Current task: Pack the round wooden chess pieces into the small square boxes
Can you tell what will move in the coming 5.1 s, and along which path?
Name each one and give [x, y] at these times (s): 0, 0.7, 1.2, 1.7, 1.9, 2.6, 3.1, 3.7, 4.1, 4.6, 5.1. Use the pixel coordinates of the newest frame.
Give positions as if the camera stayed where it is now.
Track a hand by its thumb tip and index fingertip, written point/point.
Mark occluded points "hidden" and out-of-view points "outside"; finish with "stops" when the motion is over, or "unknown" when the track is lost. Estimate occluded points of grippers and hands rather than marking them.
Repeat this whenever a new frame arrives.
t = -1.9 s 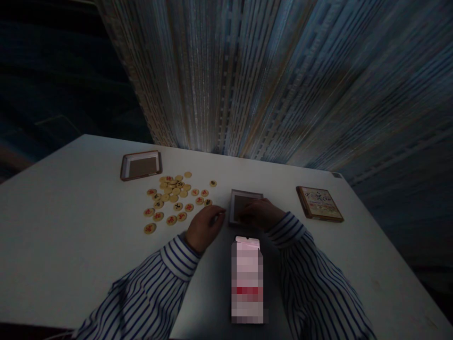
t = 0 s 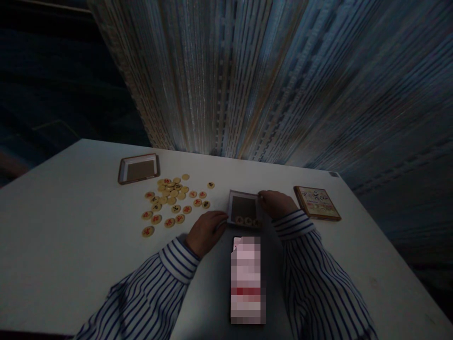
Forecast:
left hand: [225, 224]/[229, 218] [220, 220]/[224, 220] [215, 224]/[218, 223] [204, 229]/[207, 227] [198, 229]/[203, 227] [165, 225]/[170, 217] [145, 216]/[141, 206] [153, 209]/[148, 205] [156, 207]/[151, 203] [152, 206]/[151, 200] [152, 206]/[151, 196]
right hand: [261, 199]/[259, 200] [251, 196]/[250, 198] [241, 204]/[242, 207] [236, 202]/[238, 205] [232, 201]/[236, 207] [216, 213]/[212, 200] [210, 217]/[204, 202] [188, 227]/[182, 216] [188, 225]/[181, 214] [189, 224]/[182, 213] [191, 220]/[184, 213]

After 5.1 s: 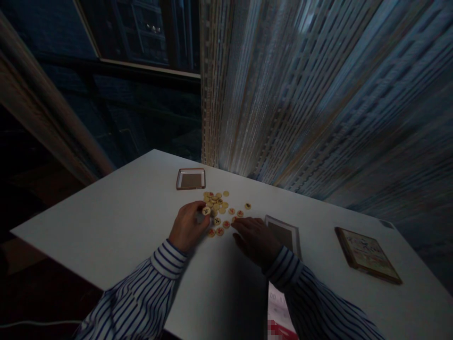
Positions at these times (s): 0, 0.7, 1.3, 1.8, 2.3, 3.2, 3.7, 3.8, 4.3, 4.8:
round wooden chess piece with black character: [206, 212] [233, 232] [244, 237] [251, 238] [256, 242] [263, 244] [267, 242] [268, 240] [276, 236] [280, 233]
left hand: [207, 214]/[206, 206] [232, 236]/[233, 225] [241, 244]/[239, 229] [248, 242]/[250, 234] [254, 242]/[256, 232] [261, 250]/[263, 237] [266, 248]/[266, 236] [268, 248]/[267, 236] [278, 245]/[277, 234] [268, 230]/[268, 226]
right hand: [237, 236]/[230, 228] [241, 237]/[232, 229] [247, 247]/[246, 236] [254, 248]/[256, 241] [260, 252]/[261, 244] [271, 255]/[269, 246] [270, 252]/[270, 238] [271, 251]/[271, 237] [279, 247]/[277, 237] [285, 240]/[282, 234]

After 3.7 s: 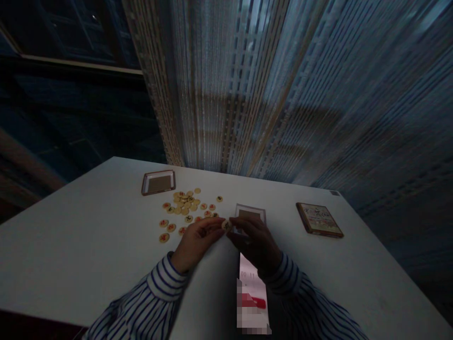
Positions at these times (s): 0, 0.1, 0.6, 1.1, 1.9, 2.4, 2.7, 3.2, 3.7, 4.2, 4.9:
round wooden chess piece with black character: [226, 226] [227, 225] [235, 219] [241, 216] hidden hidden hidden hidden hidden hidden hidden
left hand: [225, 231]/[227, 221] [226, 231]/[228, 221] [236, 226]/[237, 217] [231, 216]/[233, 213] [232, 233]/[235, 223] stops
right hand: [229, 234]/[228, 222] [230, 233]/[229, 221] [238, 228]/[236, 220] [244, 222]/[242, 216] [246, 217]/[244, 214] [247, 215]/[244, 211] [248, 216]/[244, 214] [241, 226]/[241, 227] [240, 228]/[242, 230] stops

